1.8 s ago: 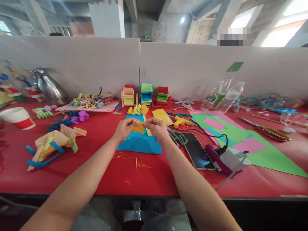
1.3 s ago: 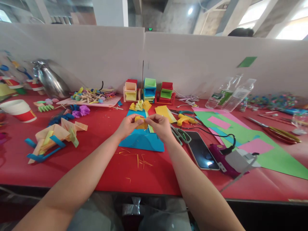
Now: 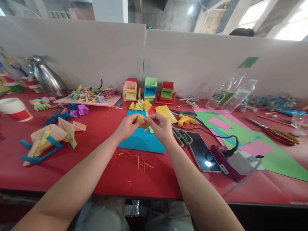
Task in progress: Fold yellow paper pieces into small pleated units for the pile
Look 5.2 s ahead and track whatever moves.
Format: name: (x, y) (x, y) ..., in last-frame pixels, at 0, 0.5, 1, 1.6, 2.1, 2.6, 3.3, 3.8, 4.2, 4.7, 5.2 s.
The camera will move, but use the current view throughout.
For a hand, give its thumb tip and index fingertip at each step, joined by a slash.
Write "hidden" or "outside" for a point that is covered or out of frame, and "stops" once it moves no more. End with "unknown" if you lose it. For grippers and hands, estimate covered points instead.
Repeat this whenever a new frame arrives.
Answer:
left hand: (146, 120)/(146, 121) (146, 120)/(146, 119) (144, 119)/(144, 118) (144, 118)/(144, 118) (145, 118)/(145, 120) (145, 118)/(144, 117) (142, 116)/(143, 118) (144, 119)/(144, 119) (141, 119)/(142, 122) (144, 118)/(148, 123) (144, 125)/(143, 129)
right hand: (147, 118)/(147, 121) (149, 117)/(149, 119) (150, 116)/(150, 119) (150, 116)/(150, 119) (150, 117)/(151, 120) (151, 116)/(149, 117) (149, 118)/(148, 114) (148, 122)/(147, 115) (150, 119)/(146, 119) (148, 122)/(147, 119) (147, 126)/(146, 120)

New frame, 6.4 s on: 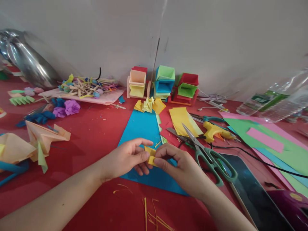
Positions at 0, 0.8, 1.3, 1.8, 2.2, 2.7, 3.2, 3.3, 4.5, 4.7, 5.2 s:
folded yellow paper piece: (151, 156) (156, 147) (158, 143) (159, 140) (158, 138) (157, 145) (158, 144) (160, 143) (160, 142) (159, 141) (158, 140)
left hand: (152, 152)/(154, 146) (152, 150)/(156, 135) (153, 152)/(151, 152) (154, 149)/(153, 149) (152, 147)/(146, 147) (153, 148)/(153, 145) (156, 147)/(154, 144) (158, 146)/(156, 144) (159, 152)/(156, 143) (157, 149)/(154, 139) (157, 148)/(153, 139)
right hand: (155, 159)/(157, 164) (160, 158)/(160, 153) (164, 151)/(164, 152) (167, 147)/(164, 150) (163, 150)/(163, 147) (162, 156)/(158, 151) (157, 151)/(157, 155) (158, 149)/(159, 155) (160, 149)/(162, 153) (161, 149)/(164, 142) (166, 143)/(167, 144)

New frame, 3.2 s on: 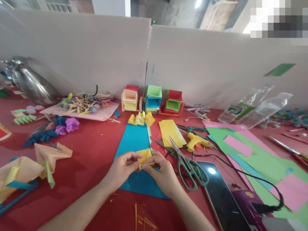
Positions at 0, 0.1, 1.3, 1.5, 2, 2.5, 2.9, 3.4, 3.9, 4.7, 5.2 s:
folded yellow paper piece: (145, 158) (146, 157) (147, 155) (146, 155) (145, 154) (145, 155) (147, 153) (147, 150) (142, 162) stops
right hand: (143, 164)/(144, 167) (145, 163)/(146, 167) (147, 162)/(148, 165) (147, 162)/(149, 156) (151, 157)/(152, 158) (150, 158)/(151, 160) (152, 155)/(154, 158) (154, 154)/(154, 156) (149, 161)/(149, 162) (149, 161)/(147, 148) (149, 161)/(143, 154)

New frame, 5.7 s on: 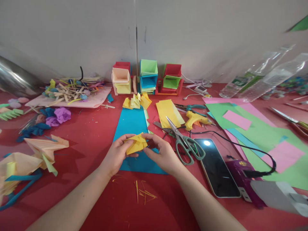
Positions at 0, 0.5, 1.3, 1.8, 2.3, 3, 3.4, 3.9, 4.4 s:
left hand: (135, 139)/(136, 136) (135, 138)/(136, 136) (140, 143)/(138, 137) (141, 145)/(140, 139) (140, 143)/(137, 136) (142, 146)/(140, 137) (141, 146)/(140, 138) (140, 144)/(139, 136) (142, 146)/(142, 139)
right hand: (145, 148)/(141, 136) (145, 148)/(142, 136) (144, 150)/(149, 151) (144, 149)/(149, 150) (144, 150)/(148, 151) (144, 147)/(148, 150) (144, 147)/(148, 149) (144, 146)/(145, 146) (146, 145)/(147, 148)

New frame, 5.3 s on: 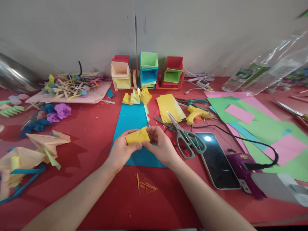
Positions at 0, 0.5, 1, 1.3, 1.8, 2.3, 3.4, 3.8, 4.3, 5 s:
left hand: (144, 143)/(138, 130) (142, 140)/(138, 130) (140, 137)/(138, 132) (140, 136)/(137, 131) (139, 136)/(137, 132) (140, 137)/(137, 133) (140, 138)/(138, 134) (144, 142)/(143, 135) (137, 133)/(138, 132) (137, 134)/(142, 133)
right hand: (143, 142)/(145, 132) (146, 137)/(148, 130) (145, 138)/(147, 133) (144, 140)/(146, 134) (143, 142)/(144, 136) (143, 142)/(144, 135) (140, 144)/(142, 138) (145, 140)/(145, 138) (143, 141)/(144, 129) (146, 142)/(137, 140)

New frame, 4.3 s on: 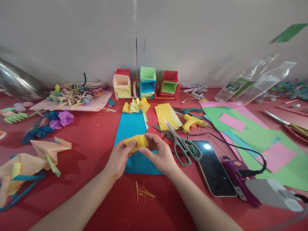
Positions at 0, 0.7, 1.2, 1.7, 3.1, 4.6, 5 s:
folded yellow paper piece: (136, 142) (136, 149) (137, 148) (138, 147) (132, 141) stops
folded yellow paper piece: (144, 105) (144, 105) (144, 105) (144, 105) (144, 105) (137, 138) (138, 140)
left hand: (136, 140)/(137, 139) (136, 141)/(140, 140) (134, 141)/(140, 139) (136, 142)/(141, 140) (130, 138)/(135, 133) (126, 136)/(134, 128) (129, 138)/(137, 131)
right hand: (142, 147)/(143, 136) (145, 148)/(136, 147) (146, 148)/(139, 145) (148, 143)/(144, 142) (146, 105)/(146, 104) (141, 138)/(135, 132) (140, 139)/(138, 138)

